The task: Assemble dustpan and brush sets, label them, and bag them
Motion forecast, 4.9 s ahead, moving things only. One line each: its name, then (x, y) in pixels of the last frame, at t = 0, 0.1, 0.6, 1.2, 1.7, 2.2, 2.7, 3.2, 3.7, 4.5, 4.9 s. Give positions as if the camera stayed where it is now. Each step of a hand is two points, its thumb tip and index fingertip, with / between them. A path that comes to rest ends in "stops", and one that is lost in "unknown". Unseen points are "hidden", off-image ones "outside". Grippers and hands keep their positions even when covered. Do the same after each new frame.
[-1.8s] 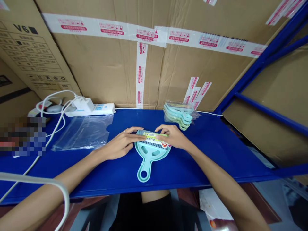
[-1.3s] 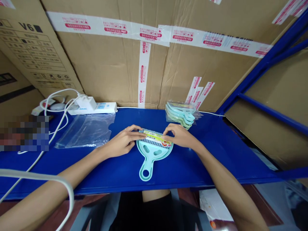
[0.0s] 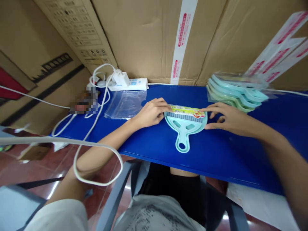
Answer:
teal dustpan and brush set: (184, 125) (184, 125) (184, 125) (184, 125) (182, 129) (185, 143) (192, 126) (218, 102) (221, 110) (210, 116) (208, 119)
yellow paper label: (187, 112) (188, 112) (186, 113) (185, 114) (185, 118) (194, 132) (205, 124) (232, 103) (233, 109) (223, 114) (222, 116)
clear plastic bag: (125, 105) (125, 105) (125, 105) (125, 105) (125, 105) (125, 105) (120, 105) (170, 121) (171, 122) (166, 126) (167, 123)
left hand: (161, 112)/(173, 113) (160, 112)/(173, 113) (165, 108)/(169, 103) (169, 111)/(169, 114) (170, 113)/(169, 103) (178, 118)/(180, 112) (155, 100)/(151, 99) (174, 120)/(177, 119) (170, 122)/(175, 109) (175, 127)/(181, 117) (175, 120)/(181, 117)
right hand: (202, 126)/(197, 111) (202, 124)/(197, 111) (202, 126)/(197, 113) (207, 123)/(198, 113) (201, 118)/(198, 115) (194, 113)/(188, 118) (196, 112)/(195, 105) (235, 87)/(241, 81) (233, 94)/(239, 84) (219, 103)/(221, 94) (217, 105)/(216, 98)

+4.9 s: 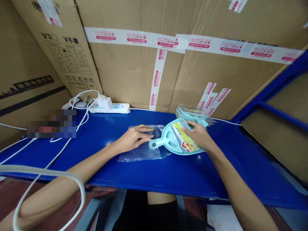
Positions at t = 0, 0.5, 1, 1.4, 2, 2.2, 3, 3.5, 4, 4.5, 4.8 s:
teal dustpan and brush set: (175, 139) (162, 142) (163, 142) (159, 141) (165, 133) (166, 133) (162, 130) (162, 133) (159, 131) stops
yellow paper label: (185, 137) (172, 141) (173, 141) (170, 141) (176, 135) (176, 135) (172, 130) (171, 133) (169, 133) stops
clear plastic bag: (143, 144) (143, 147) (145, 151) (148, 143) (157, 133) (158, 134) (159, 130) (158, 134) (164, 133) (168, 132) (167, 132)
left hand: (151, 141)/(156, 138) (154, 147)/(160, 129) (149, 137)/(149, 128) (143, 122)/(142, 116) (153, 138)/(150, 120) (149, 126)/(152, 124) (145, 125)/(150, 121) (145, 126)/(149, 126) (143, 124)/(148, 123) (141, 123)/(147, 122) (141, 122)/(147, 121)
right hand: (180, 128)/(180, 123) (169, 132)/(172, 127) (171, 132)/(172, 128) (168, 132)/(171, 126) (176, 125)/(181, 119) (176, 126)/(182, 119) (181, 122)/(174, 121) (178, 125)/(173, 125) (182, 126)/(179, 125) (182, 123)/(188, 117) (180, 126)/(179, 127)

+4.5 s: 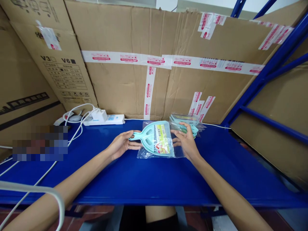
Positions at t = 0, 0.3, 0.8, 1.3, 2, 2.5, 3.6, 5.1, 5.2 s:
teal dustpan and brush set: (152, 138) (152, 138) (153, 139) (153, 139) (198, 108) (187, 120) (185, 120) stops
yellow paper label: (161, 139) (161, 139) (161, 140) (162, 140) (201, 104) (186, 115) hidden hidden hidden
clear plastic bag: (161, 140) (160, 140) (160, 141) (160, 140) (197, 108) (186, 119) stops
left hand: (135, 132)/(140, 132) (135, 131)/(140, 131) (135, 132)/(141, 132) (136, 132)/(141, 132) (137, 129)/(148, 132) (141, 132)/(149, 137) (142, 133)/(150, 139) stops
right hand: (173, 130)/(179, 124) (171, 133)/(171, 134) (164, 143)/(163, 136) (169, 131)/(178, 126) (202, 103)/(198, 99) (190, 110)/(184, 109) (188, 130)/(188, 123) (189, 132)/(195, 125) (188, 132)/(195, 125)

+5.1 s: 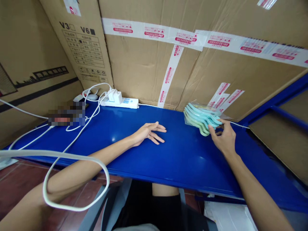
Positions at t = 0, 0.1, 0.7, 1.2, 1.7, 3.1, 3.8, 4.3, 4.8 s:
right hand: (208, 126)/(215, 120) (207, 126)/(215, 120) (198, 134)/(219, 116) (198, 133)/(215, 119) (204, 134)/(208, 117) (204, 133)/(202, 121) (205, 129)/(209, 119) (206, 128)/(210, 125) (199, 130)/(208, 125)

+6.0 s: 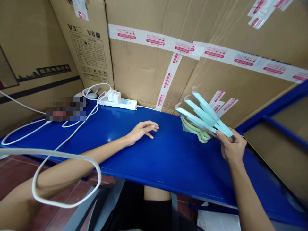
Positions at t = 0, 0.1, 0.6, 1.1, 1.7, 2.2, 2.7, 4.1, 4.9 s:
teal dustpan and brush set: (199, 115) (199, 115) (185, 124) (184, 124) (185, 124) (184, 124) (184, 125) (183, 131) (184, 131)
yellow paper label: hidden hidden (179, 117) (178, 117) (178, 118) (179, 118) (178, 118) (174, 127) (176, 126)
clear plastic bag: (195, 111) (195, 110) (180, 120) (179, 120) (179, 121) (179, 121) (179, 121) (175, 129) (176, 128)
bunch of bagged teal dustpan sets: (191, 123) (191, 124) (178, 136) (177, 136) (178, 137) (177, 139) (177, 139) (176, 151) (177, 148)
left hand: (157, 125)/(159, 126) (157, 128)/(157, 120) (154, 128)/(158, 130) (154, 133)/(160, 134) (157, 134)/(160, 134) (156, 136)/(161, 132) (157, 135)/(160, 130) (156, 147)/(161, 142) (156, 143)/(158, 143)

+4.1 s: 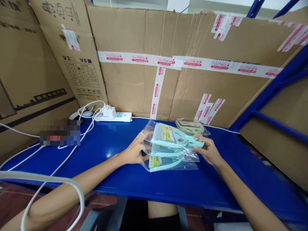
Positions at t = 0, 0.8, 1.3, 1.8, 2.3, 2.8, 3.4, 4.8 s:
teal dustpan and brush set: (176, 137) (177, 136) (176, 144) (176, 145) (175, 147) (175, 149) (174, 149) (174, 142)
yellow paper label: (167, 133) (169, 132) (168, 142) (168, 143) (168, 145) (166, 147) (166, 147) (130, 119)
clear plastic bag: (168, 135) (170, 134) (168, 145) (168, 145) (168, 149) (166, 150) (165, 151) (165, 143)
bunch of bagged teal dustpan sets: (172, 158) (173, 155) (173, 164) (173, 165) (172, 169) (171, 171) (171, 171) (170, 161)
left hand: (152, 156)/(157, 151) (151, 153)/(154, 152) (151, 155)/(149, 158) (151, 156)/(150, 158) (150, 158)/(149, 162) (148, 160)/(145, 164) (149, 162)/(145, 167) (138, 128)/(129, 117)
right hand: (192, 147)/(201, 149) (194, 146)/(202, 148) (191, 151)/(199, 149) (191, 151)/(199, 148) (190, 152)/(198, 149) (189, 153)/(198, 149) (188, 153)/(197, 150) (187, 148)/(195, 147)

